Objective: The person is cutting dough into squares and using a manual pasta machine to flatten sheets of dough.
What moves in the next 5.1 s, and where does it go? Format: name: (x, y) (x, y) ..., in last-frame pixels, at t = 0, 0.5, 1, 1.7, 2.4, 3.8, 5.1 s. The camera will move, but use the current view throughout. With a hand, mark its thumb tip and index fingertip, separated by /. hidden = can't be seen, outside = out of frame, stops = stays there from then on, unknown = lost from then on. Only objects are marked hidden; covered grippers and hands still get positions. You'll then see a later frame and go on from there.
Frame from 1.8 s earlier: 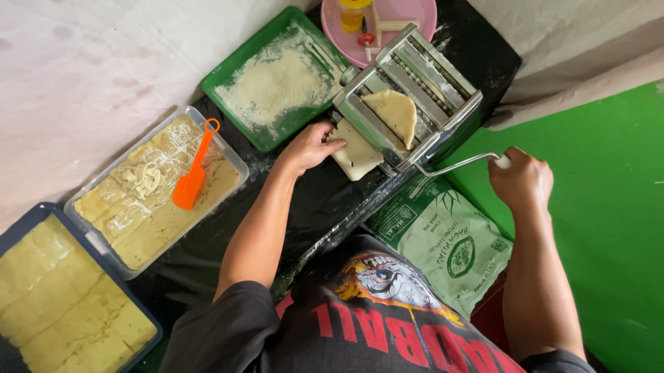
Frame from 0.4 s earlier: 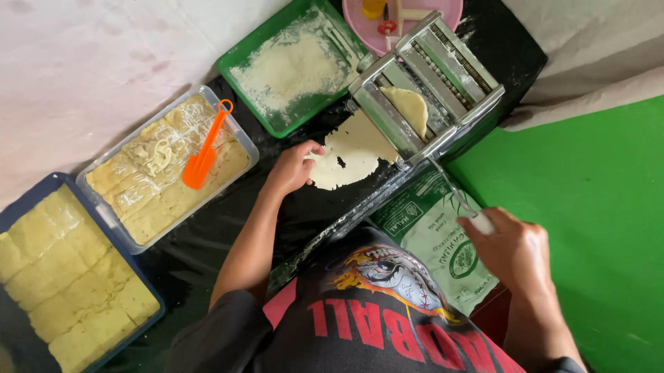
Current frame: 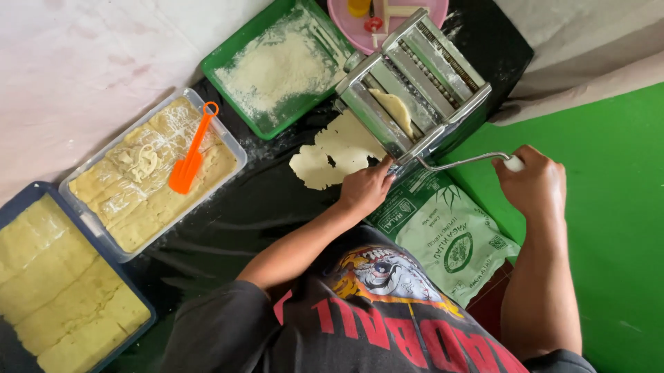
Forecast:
pale dough sheet: (338, 151) (334, 133) (328, 124) (356, 135) (341, 137) (343, 123) (335, 128)
pasta machine crank with white grip: (514, 164) (458, 145) (423, 168) (504, 203) (435, 197) (484, 153) (485, 156)
left hand: (394, 176)/(391, 154) (400, 136)/(389, 130) (389, 125)/(382, 128) (326, 161)/(324, 160) (367, 130)/(378, 121) (402, 119)/(392, 108) (390, 116)/(391, 113)
right hand: (497, 156)/(514, 159) (447, 150)/(458, 148) (413, 176)/(420, 173) (474, 208)/(491, 200) (421, 199)/(431, 197) (463, 158)/(473, 161) (467, 165)/(474, 173)

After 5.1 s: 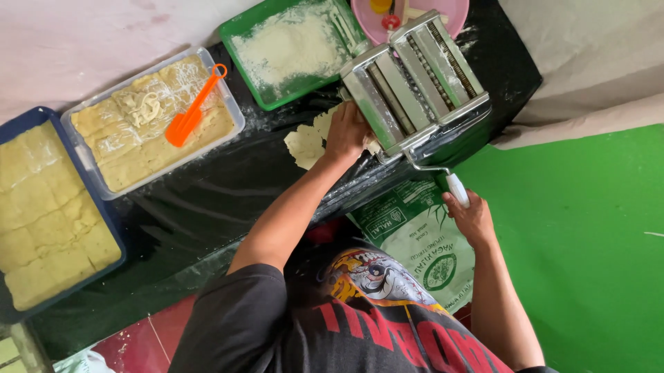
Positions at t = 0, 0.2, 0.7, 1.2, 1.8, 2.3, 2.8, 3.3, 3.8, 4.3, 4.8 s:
pale dough sheet: (316, 139) (315, 141) (330, 138) (311, 150) (296, 155) (305, 142) (307, 141) (319, 141) (319, 147) (278, 142) (285, 159)
pasta machine crank with white grip: (458, 190) (454, 190) (412, 170) stops
left hand: (373, 135)/(374, 131) (364, 137)/(371, 124) (317, 154)/(321, 142) (288, 168)/(286, 156) (277, 170)/(271, 154) (305, 167)/(295, 136) (308, 163)/(298, 131) (309, 150)/(296, 124) (279, 169)/(275, 159) (251, 159)/(267, 155) (266, 169)/(257, 154)
right hand: (444, 195)/(451, 203) (446, 193)/(453, 200) (449, 189)/(472, 173) (358, 184)/(362, 169) (312, 143)/(323, 115) (316, 142)/(321, 114) (313, 151)/(321, 123) (333, 135)/(342, 115) (339, 130)/(347, 124) (262, 166)/(265, 163) (306, 158)/(310, 148)

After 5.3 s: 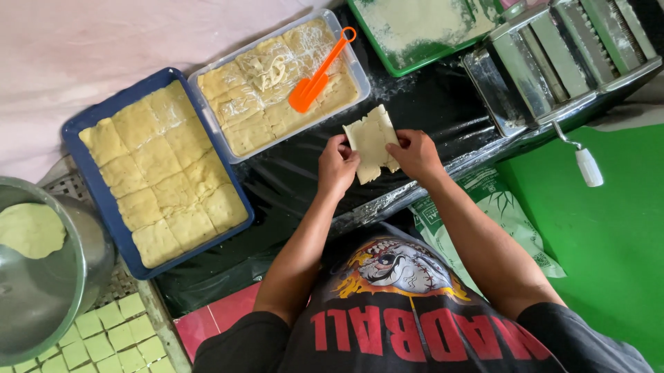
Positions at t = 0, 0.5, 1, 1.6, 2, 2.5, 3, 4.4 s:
pale dough sheet: (371, 144) (355, 157) (351, 161) (331, 145) (333, 162) (337, 162) (330, 156) (353, 165)
left hand: (357, 153)/(349, 139) (334, 163)/(335, 146) (330, 174)/(324, 160) (315, 172)/(315, 159) (325, 178)/(317, 160) (333, 174)/(323, 163) (333, 181)/(326, 158) (349, 173)/(352, 150)
right hand: (387, 147)/(391, 137) (385, 150)/(384, 145) (375, 156)/(386, 148) (322, 171)/(325, 162) (344, 147)/(341, 128) (347, 152)/(342, 135) (337, 169)/(335, 135) (365, 173)/(374, 158)

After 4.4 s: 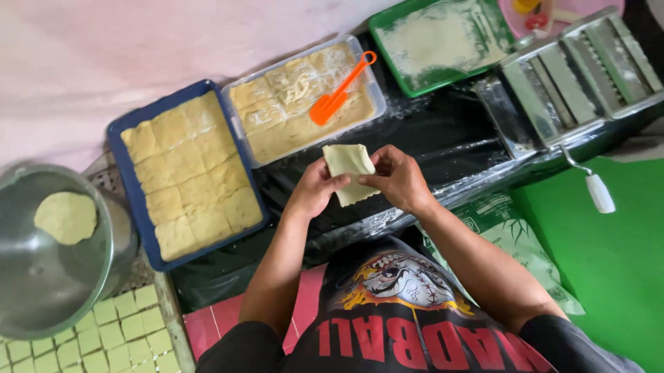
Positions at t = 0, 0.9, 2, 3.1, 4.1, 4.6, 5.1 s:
pale dough sheet: (351, 171) (530, 100) (522, 127) (500, 116) (455, 155) (456, 146) (452, 160)
pasta machine crank with white grip: (600, 194) (544, 208) (554, 275) (471, 253) (538, 219) (502, 249) (648, 239)
left hand: (346, 177)/(350, 157) (525, 106)/(542, 88) (504, 134)/(519, 115) (449, 141)/(451, 134) (438, 161)/(437, 146) (430, 158)/(428, 141) (415, 168)/(416, 157)
right hand: (362, 178)/(370, 164) (529, 213)/(557, 197) (542, 265)/(564, 280) (468, 254)/(473, 264) (537, 214)/(542, 218) (493, 247)/(503, 256) (627, 223)/(649, 238)

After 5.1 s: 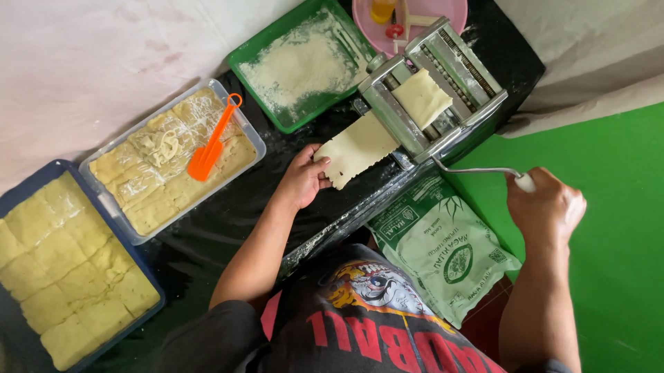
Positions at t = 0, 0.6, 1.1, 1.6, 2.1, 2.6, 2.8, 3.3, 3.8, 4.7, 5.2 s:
pale dough sheet: (360, 146) (356, 143) (358, 139) (354, 161) (349, 161) (350, 156) (353, 157) (344, 166) (335, 170) (337, 182) (340, 184)
pasta machine crank with white grip: (525, 182) (445, 178) (437, 209) (546, 180) (460, 181) (451, 211) (503, 204) (548, 151) (443, 194) (458, 240) (497, 177)
left hand: (328, 159)/(328, 149) (319, 158)/(321, 147) (315, 162)/(317, 150) (300, 185)/(303, 174) (292, 190)/(295, 178) (290, 190)/(292, 180) (287, 193)/(291, 183) (275, 207)/(277, 197) (267, 214)/(268, 200) (383, 136)/(387, 130) (382, 142)/(383, 141)
right hand: (504, 172)/(522, 181) (442, 178)/(445, 181) (426, 210)/(439, 215) (529, 172)/(544, 181) (453, 181)/(459, 183) (439, 214)/(452, 217) (486, 200)/(502, 200) (541, 149)/(552, 161) (438, 197)/(442, 201) (445, 241)/(463, 246) (485, 173)/(492, 170)

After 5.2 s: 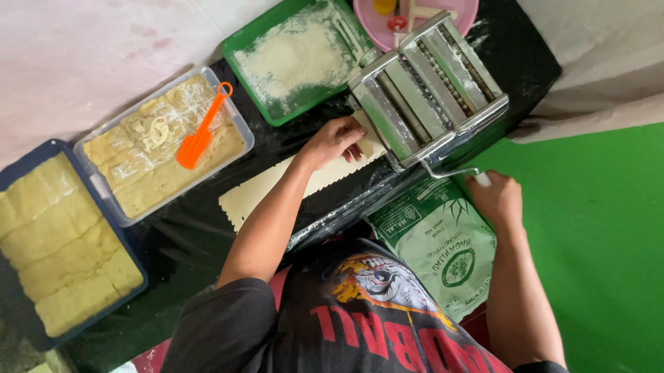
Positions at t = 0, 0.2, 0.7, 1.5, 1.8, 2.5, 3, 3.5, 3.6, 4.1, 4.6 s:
pale dough sheet: (317, 178) (307, 172) (304, 172) (226, 191) (225, 189) (235, 187) (252, 195) (190, 225) (164, 239) (270, 190) (272, 188)
pasta machine crank with white grip: (482, 179) (455, 191) (463, 194) (435, 179) stops
left hand: (362, 137)/(364, 136) (352, 151)/(345, 153) (287, 187)/(284, 181) (183, 224)/(179, 219) (183, 222)/(179, 217) (192, 213)/(191, 206) (277, 151)/(283, 153) (215, 196)/(217, 192) (175, 219)/(182, 211) (301, 145)/(303, 137) (293, 143)/(294, 136)
right hand: (468, 176)/(476, 173) (441, 191)/(452, 195) (464, 188)/(467, 189) (295, 162)/(292, 142) (257, 145)/(268, 106) (284, 133)/(289, 108) (288, 173)/(296, 166) (232, 215)/(235, 209) (198, 238)/(202, 232) (306, 162)/(312, 160) (311, 155)/(315, 150)

